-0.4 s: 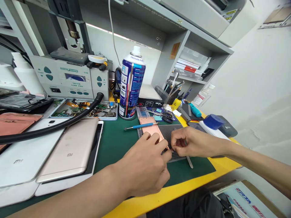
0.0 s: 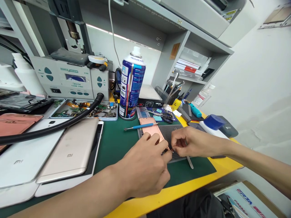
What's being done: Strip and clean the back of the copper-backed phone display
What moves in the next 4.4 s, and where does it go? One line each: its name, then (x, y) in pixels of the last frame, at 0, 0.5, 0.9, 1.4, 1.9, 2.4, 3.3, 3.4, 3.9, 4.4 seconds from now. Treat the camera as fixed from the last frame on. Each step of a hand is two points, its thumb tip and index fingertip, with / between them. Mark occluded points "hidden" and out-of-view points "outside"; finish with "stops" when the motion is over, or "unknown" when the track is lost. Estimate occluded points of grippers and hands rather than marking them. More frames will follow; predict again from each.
right hand: (180, 152)/(179, 153) (183, 155)/(180, 159) (178, 155)/(179, 161) (176, 154)/(179, 159) (181, 152)/(180, 156) (180, 148)/(179, 152) (178, 153)/(174, 154) (177, 154)/(174, 155) (177, 151)/(176, 155) (176, 147)/(175, 148)

